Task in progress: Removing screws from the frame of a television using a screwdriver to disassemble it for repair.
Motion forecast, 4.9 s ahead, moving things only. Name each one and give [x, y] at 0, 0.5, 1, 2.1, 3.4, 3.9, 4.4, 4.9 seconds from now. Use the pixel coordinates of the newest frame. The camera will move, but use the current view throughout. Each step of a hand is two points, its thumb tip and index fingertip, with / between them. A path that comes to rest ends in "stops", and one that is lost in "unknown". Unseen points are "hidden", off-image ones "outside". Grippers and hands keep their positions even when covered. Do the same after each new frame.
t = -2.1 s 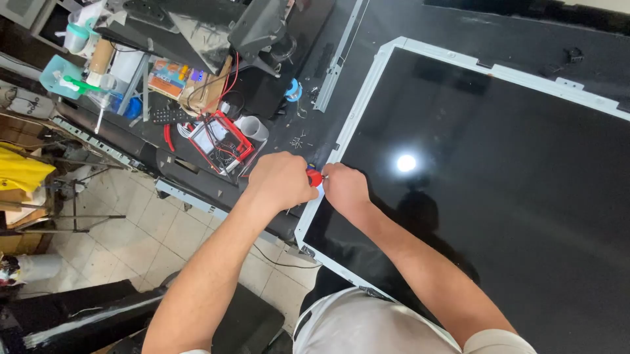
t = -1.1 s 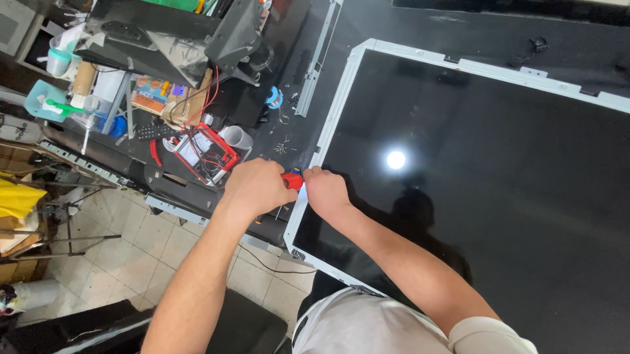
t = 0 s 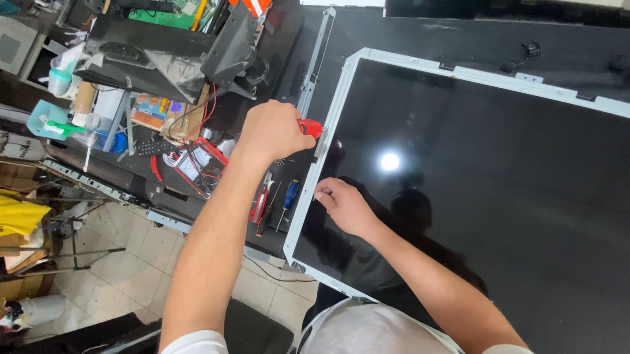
red and black cordless screwdriver: [307, 129] [317, 123] [314, 119] [313, 115] [336, 45] [335, 38] stops
left hand: [310, 144]/[296, 127] [320, 131]/[304, 118] [314, 130]/[298, 119] [307, 125]/[297, 118] [332, 54]/[317, 49] stops
right hand: [318, 192]/[316, 192] [344, 153]/[342, 153] [327, 132]/[327, 131] [331, 133]/[330, 131] [335, 127]/[336, 140] stops

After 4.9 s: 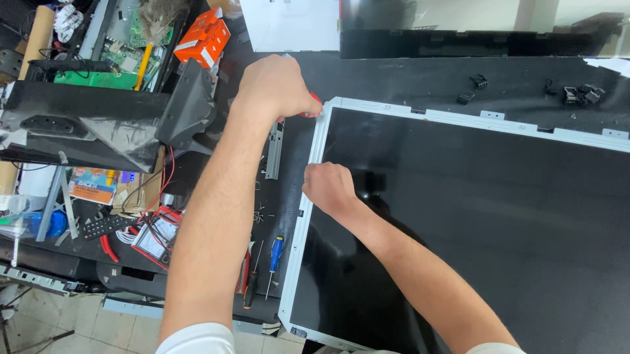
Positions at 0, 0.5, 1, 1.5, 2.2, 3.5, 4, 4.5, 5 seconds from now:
red and black cordless screwdriver: [314, 100] [286, 104] [286, 102] [284, 102] [283, 108] [284, 106] [280, 108] [347, 80] [387, 91]
left hand: [310, 113]/[290, 113] [316, 113]/[305, 108] [317, 110]/[307, 105] [321, 109]/[308, 106] [319, 110]/[305, 111] [317, 109]/[311, 105] [316, 109]/[303, 103] [353, 95]/[324, 85] [383, 101]/[367, 91]
right hand: [314, 178]/[318, 191] [308, 178]/[306, 178] [355, 116]/[359, 115] [328, 100]/[351, 113] [331, 108]/[336, 109] [325, 120]/[336, 125] [323, 119]/[330, 123] [319, 120]/[323, 122] [391, 140]/[386, 141]

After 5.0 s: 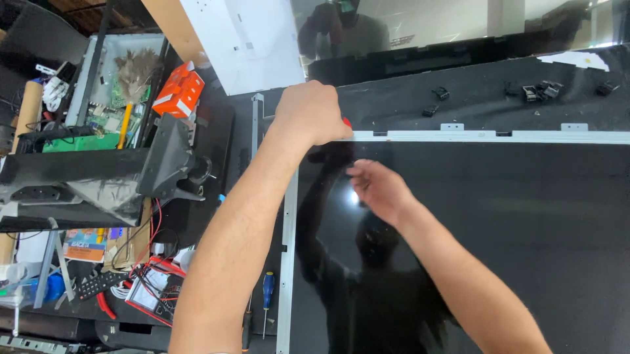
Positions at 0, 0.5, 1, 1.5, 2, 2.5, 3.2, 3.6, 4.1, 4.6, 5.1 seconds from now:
red and black cordless screwdriver: [344, 123] [315, 128] [311, 132] [305, 143] [300, 135] [301, 132] [305, 132] [295, 136] [344, 149] [449, 136] [460, 125]
left hand: [341, 133]/[326, 125] [355, 133]/[339, 127] [350, 135]/[333, 130] [342, 138]/[331, 130] [332, 146]/[341, 141] [332, 138]/[343, 139] [338, 139]/[348, 143] [333, 138]/[345, 136] [344, 158]/[325, 148] [501, 138]/[478, 129] [498, 128]/[487, 125]
right hand: [363, 164]/[359, 165] [357, 137]/[365, 142] [359, 144]/[359, 144] [351, 149]/[357, 145] [351, 145]/[370, 147] [352, 145]/[379, 152] [352, 145]/[376, 150] [351, 144]/[376, 137] [449, 90]/[452, 99] [492, 146]/[471, 133] [494, 148]/[472, 144]

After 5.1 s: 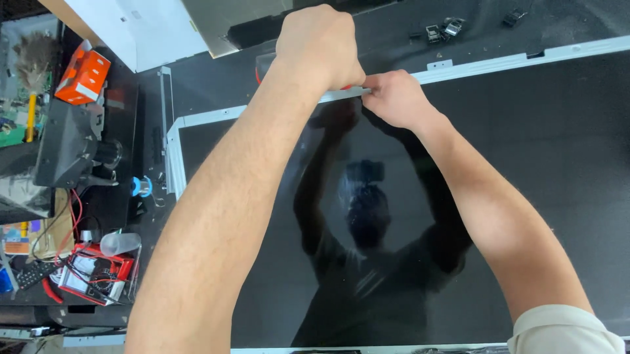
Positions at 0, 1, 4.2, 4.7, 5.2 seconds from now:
red and black cordless screwdriver: [307, 75] [304, 68] hidden hidden [325, 79]
left hand: [350, 74]/[332, 71] [358, 72]/[355, 62] unknown
right hand: [372, 96]/[355, 94] [372, 98]/[391, 98] unknown

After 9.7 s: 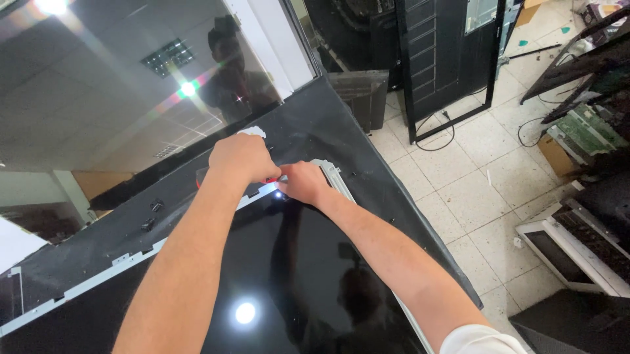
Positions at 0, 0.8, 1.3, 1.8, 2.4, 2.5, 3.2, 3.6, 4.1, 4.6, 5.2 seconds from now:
red and black cordless screwdriver: [236, 177] [237, 176] [237, 177] [237, 176] [255, 161] [262, 157] [310, 163] [310, 161] [291, 165] [295, 157] [290, 161]
left hand: [279, 175]/[258, 167] [275, 176]/[255, 169] [275, 178]/[255, 172] [276, 179]/[252, 171] [264, 172]/[237, 177] [269, 168]/[241, 170] [323, 161]/[312, 161] [324, 160]/[313, 158] [332, 165]/[318, 163] [340, 159]/[330, 163] [328, 160]/[321, 161]
right hand: [278, 183]/[278, 179] [278, 182]/[277, 180] [278, 183]/[277, 181] [278, 183]/[276, 182] [272, 177]/[274, 172] [283, 165]/[285, 163] [344, 179]/[331, 165] [344, 177]/[332, 162] [334, 181]/[340, 169] [327, 184]/[335, 183] [330, 178]/[340, 168]

